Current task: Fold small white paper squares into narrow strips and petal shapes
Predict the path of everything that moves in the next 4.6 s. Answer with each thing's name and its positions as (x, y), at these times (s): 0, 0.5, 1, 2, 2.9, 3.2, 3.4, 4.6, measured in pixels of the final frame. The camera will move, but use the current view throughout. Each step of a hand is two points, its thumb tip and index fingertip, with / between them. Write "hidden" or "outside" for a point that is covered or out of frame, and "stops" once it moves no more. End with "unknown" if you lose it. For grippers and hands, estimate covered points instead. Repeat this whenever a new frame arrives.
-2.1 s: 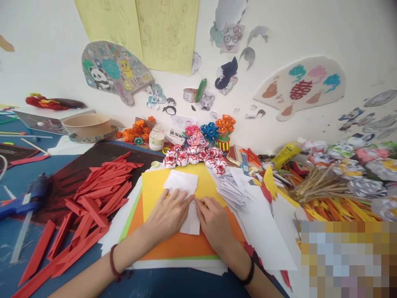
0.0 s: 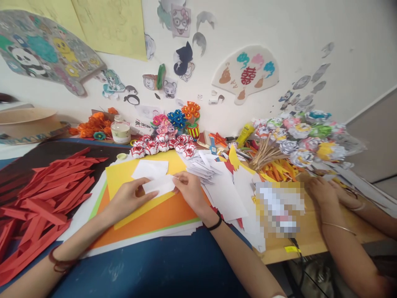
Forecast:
small white folded paper: (159, 185) (153, 192) (152, 187) (159, 200) stops
left hand: (159, 191)/(156, 186) (152, 181)/(152, 179) (149, 177)/(145, 189) (154, 184)/(154, 190) (157, 183)/(157, 189) (157, 186)/(159, 189) (158, 187)/(160, 189) (158, 189)/(162, 189)
right hand: (170, 181)/(171, 184) (156, 200)/(161, 207) (166, 186)/(166, 174) (167, 187)/(171, 188) (170, 184)/(170, 187) (171, 186)/(167, 186) (170, 187)/(166, 187) (172, 190)/(162, 191)

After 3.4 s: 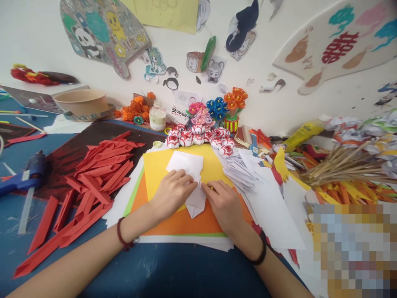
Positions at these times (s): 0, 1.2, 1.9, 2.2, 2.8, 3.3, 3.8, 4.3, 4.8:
small white folded paper: (195, 199) (195, 198) (196, 199) (197, 201) (198, 201) (198, 201) (196, 200) (198, 192) (199, 187)
left hand: (194, 185)/(194, 187) (194, 188)/(196, 188) (194, 189)/(197, 186) (197, 191)/(198, 185) (196, 194)/(196, 190) (195, 194)/(195, 194) (193, 183)/(188, 193) (200, 174)/(196, 177) (202, 169)/(199, 174)
right hand: (208, 188)/(201, 186) (209, 192)/(197, 190) (210, 192)/(198, 187) (211, 193)/(198, 186) (211, 192)/(197, 185) (211, 194)/(198, 185) (210, 192)/(197, 185) (208, 178)/(207, 172) (201, 172)/(200, 175)

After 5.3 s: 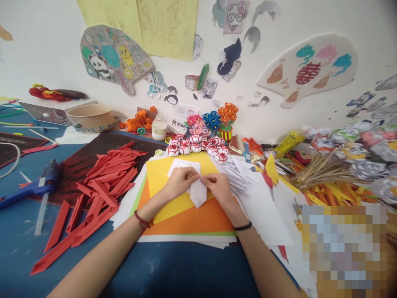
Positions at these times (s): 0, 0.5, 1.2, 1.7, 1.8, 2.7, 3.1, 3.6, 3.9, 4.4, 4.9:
small white folded paper: (198, 192) (197, 191) (197, 187) (198, 179) (197, 178) (194, 181) (195, 181) stops
left hand: (199, 175)/(198, 180) (198, 176)/(196, 180) (197, 174)/(196, 176) (196, 177)/(195, 173) (192, 176)/(193, 173) (190, 175)/(192, 174) (190, 175)/(193, 175) (190, 175)/(195, 175) (191, 178)/(194, 178) (194, 181)/(191, 182) (194, 183)/(190, 183)
right hand: (201, 178)/(198, 180) (201, 176)/(199, 180) (201, 176)/(200, 175) (209, 172)/(210, 171) (208, 175)/(209, 173) (207, 178)/(207, 178) (208, 177)/(205, 177) (208, 178)/(202, 179) (207, 180)/(203, 183) (208, 181)/(204, 185) (207, 181)/(203, 187)

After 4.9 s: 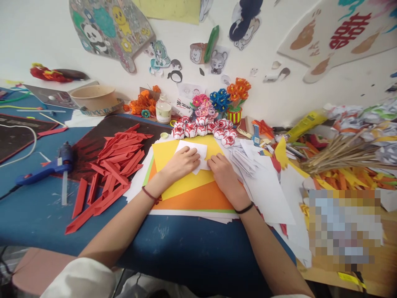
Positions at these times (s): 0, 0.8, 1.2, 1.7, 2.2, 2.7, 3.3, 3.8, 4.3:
small white folded paper: (202, 166) (205, 165) (204, 166) (205, 166) (203, 168) (204, 170) (202, 160) (203, 156) (201, 165)
left hand: (200, 165)/(196, 165) (195, 165)/(202, 161) (196, 165)/(200, 164) (200, 161)/(200, 160) (201, 161)/(199, 160) (204, 163)/(201, 163) (200, 147)/(201, 153) (205, 152)/(201, 157) (198, 160)/(198, 160)
right hand: (213, 164)/(209, 169) (219, 169)/(209, 166) (215, 166)/(207, 163) (215, 164)/(209, 159) (206, 165)/(208, 163) (209, 164)/(208, 167) (217, 158)/(214, 158) (207, 160)/(204, 160) (211, 163)/(211, 163)

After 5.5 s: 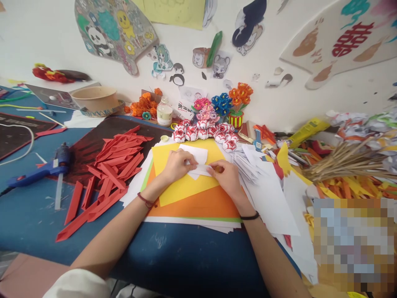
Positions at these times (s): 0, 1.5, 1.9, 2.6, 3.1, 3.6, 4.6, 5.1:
left hand: (196, 166)/(196, 166) (198, 170)/(200, 170) (197, 171)/(199, 171) (193, 166)/(194, 165) (200, 167)/(198, 167) (196, 169)/(196, 170) (202, 170)/(195, 171) (199, 173)/(197, 176)
right hand: (208, 168)/(209, 167) (208, 171)/(204, 170) (209, 171)/(205, 173) (211, 173)/(209, 169) (209, 172)/(206, 171) (208, 171)/(206, 172) (212, 171)/(212, 176) (213, 172)/(209, 178)

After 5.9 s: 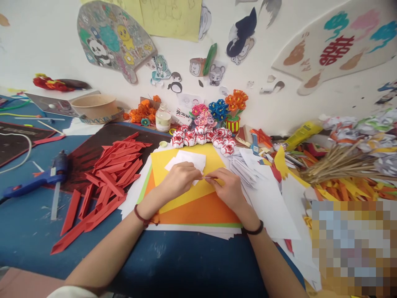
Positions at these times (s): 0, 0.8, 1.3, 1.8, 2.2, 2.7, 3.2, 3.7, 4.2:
small white folded paper: (205, 176) (208, 174) (207, 173) (211, 175) (208, 175) (209, 170) (204, 166) (206, 171) (206, 170)
left hand: (198, 176)/(201, 180) (201, 174)/(207, 171) (203, 174)/(208, 169) (201, 177)/(206, 181) (200, 182)/(212, 185) (203, 177)/(207, 174) (206, 167)/(198, 174) (204, 169)/(199, 179) (205, 175)/(199, 180)
right hand: (210, 178)/(207, 182) (214, 176)/(210, 173) (212, 174)/(210, 176) (216, 172)/(212, 175) (213, 179)/(211, 181) (217, 175)/(215, 177) (212, 176)/(210, 176) (208, 179)/(207, 181) (209, 178)/(208, 179)

